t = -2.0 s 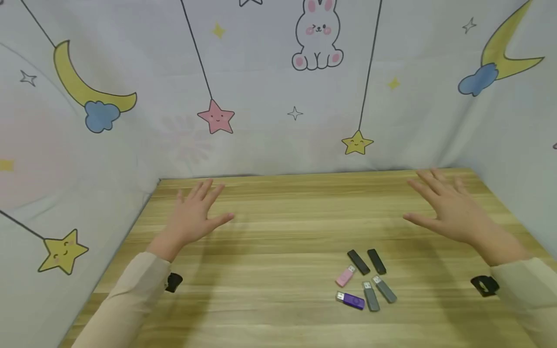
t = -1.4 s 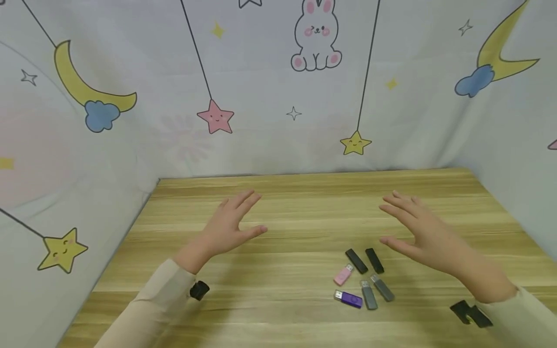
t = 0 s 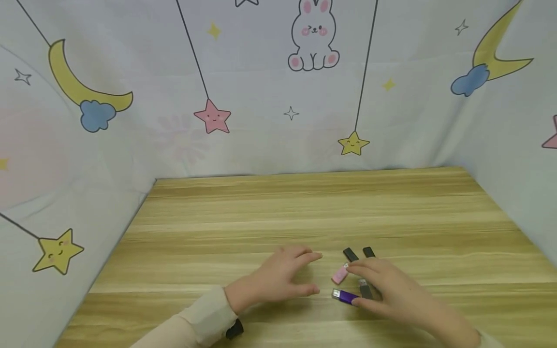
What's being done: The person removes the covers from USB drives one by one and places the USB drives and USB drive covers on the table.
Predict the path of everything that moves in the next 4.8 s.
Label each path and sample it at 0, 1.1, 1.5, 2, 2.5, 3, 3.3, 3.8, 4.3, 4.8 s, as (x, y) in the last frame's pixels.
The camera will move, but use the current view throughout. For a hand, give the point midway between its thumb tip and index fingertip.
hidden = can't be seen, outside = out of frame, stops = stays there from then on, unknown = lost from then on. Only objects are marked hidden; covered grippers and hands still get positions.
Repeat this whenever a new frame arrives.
purple USB drive: (346, 297) (346, 297) (348, 297) (347, 295) (347, 296) (340, 289) (337, 288) (329, 298) (324, 301) (321, 303)
clear USB cover: (335, 293) (335, 293) (335, 293) (335, 292) (334, 295) (329, 287) (325, 286) (317, 296) (313, 297) (313, 300)
left hand: (315, 269) (332, 292) (332, 294) (331, 294) (329, 294) (324, 287) (320, 288) (313, 297) (311, 300) (311, 302)
right hand: (342, 283) (338, 296) (338, 294) (336, 293) (334, 294) (329, 289) (326, 289) (318, 299) (312, 301) (311, 303)

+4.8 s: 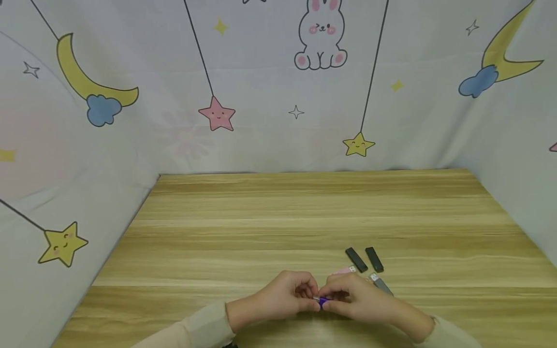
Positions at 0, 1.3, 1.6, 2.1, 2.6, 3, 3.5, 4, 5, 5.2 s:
purple USB drive: (324, 303) (322, 301) (321, 300) (319, 293) (321, 270) (320, 241) (307, 213) (294, 196) (273, 186) (273, 187)
clear USB cover: (316, 299) (313, 296) (312, 295) (309, 289) (293, 272) (279, 244) (268, 221) (261, 205) (256, 189) (256, 190)
left hand: (314, 301) (310, 299) (310, 298) (306, 291) (291, 272) (277, 244) (266, 223) (259, 206) (254, 190) (253, 191)
right hand: (314, 302) (311, 300) (311, 299) (308, 291) (313, 268) (313, 240) (301, 213) (288, 195) (266, 183) (267, 184)

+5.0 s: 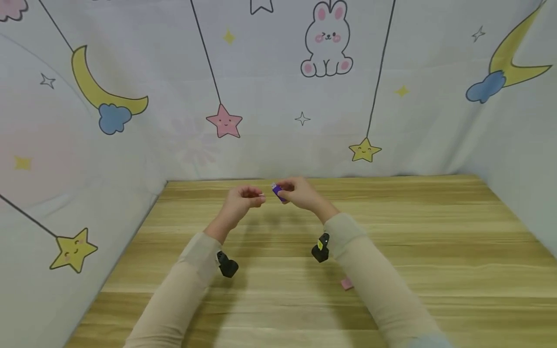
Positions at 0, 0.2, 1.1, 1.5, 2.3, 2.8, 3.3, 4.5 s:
purple USB drive: (278, 192) (279, 193) (278, 206) (279, 210) stops
clear USB cover: (262, 195) (261, 196) (264, 208) (263, 213) hidden hidden hidden hidden
left hand: (260, 196) (259, 197) (262, 210) (262, 212) (263, 213) (263, 212) stops
right hand: (272, 189) (272, 190) (273, 203) (274, 207) (272, 209) (273, 209) (273, 209) (278, 197)

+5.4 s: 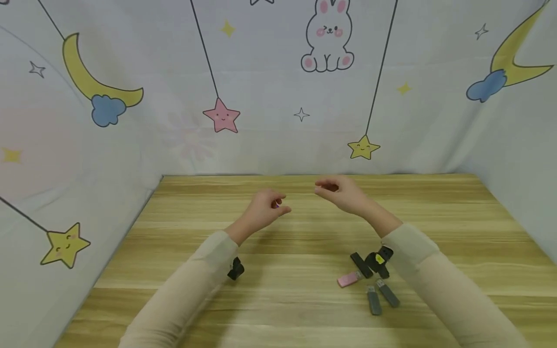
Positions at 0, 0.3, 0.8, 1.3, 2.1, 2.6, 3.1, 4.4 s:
left hand: (285, 202) (299, 208) (322, 220) (338, 234) (348, 249) (351, 251) (351, 254) (348, 256)
right hand: (310, 187) (326, 198) (351, 218) (358, 236) (353, 255) (353, 258) stops

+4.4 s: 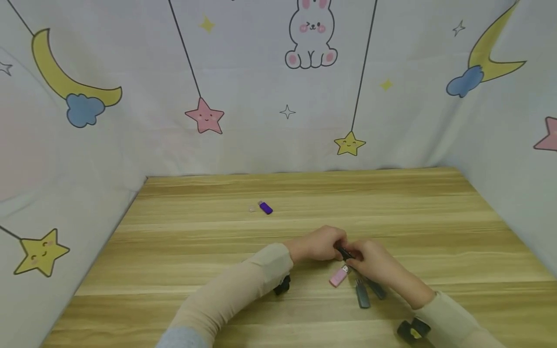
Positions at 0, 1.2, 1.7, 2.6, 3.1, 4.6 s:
black USB drive: (347, 255) (340, 249) (329, 258) (317, 282) (318, 283) (323, 259)
black USB cover: (339, 247) (331, 246) (320, 255) (308, 281) (309, 282) (303, 253)
left hand: (336, 252) (327, 247) (316, 259) (303, 283) (303, 285) (299, 256)
right hand: (339, 256) (328, 249) (317, 262) (305, 285) (307, 286) (315, 259)

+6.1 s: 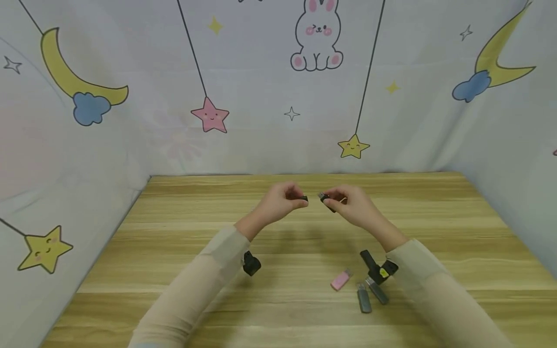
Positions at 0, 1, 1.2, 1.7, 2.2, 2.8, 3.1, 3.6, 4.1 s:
black USB drive: (326, 200) (316, 188) (316, 189) (311, 192) (310, 197) (310, 201) stops
black USB cover: (305, 198) (298, 187) (297, 188) (297, 192) (296, 195) (297, 201) stops
left hand: (301, 202) (294, 190) (294, 190) (294, 194) (293, 196) (292, 201) stops
right hand: (318, 198) (309, 184) (308, 185) (304, 187) (304, 191) (303, 198) stops

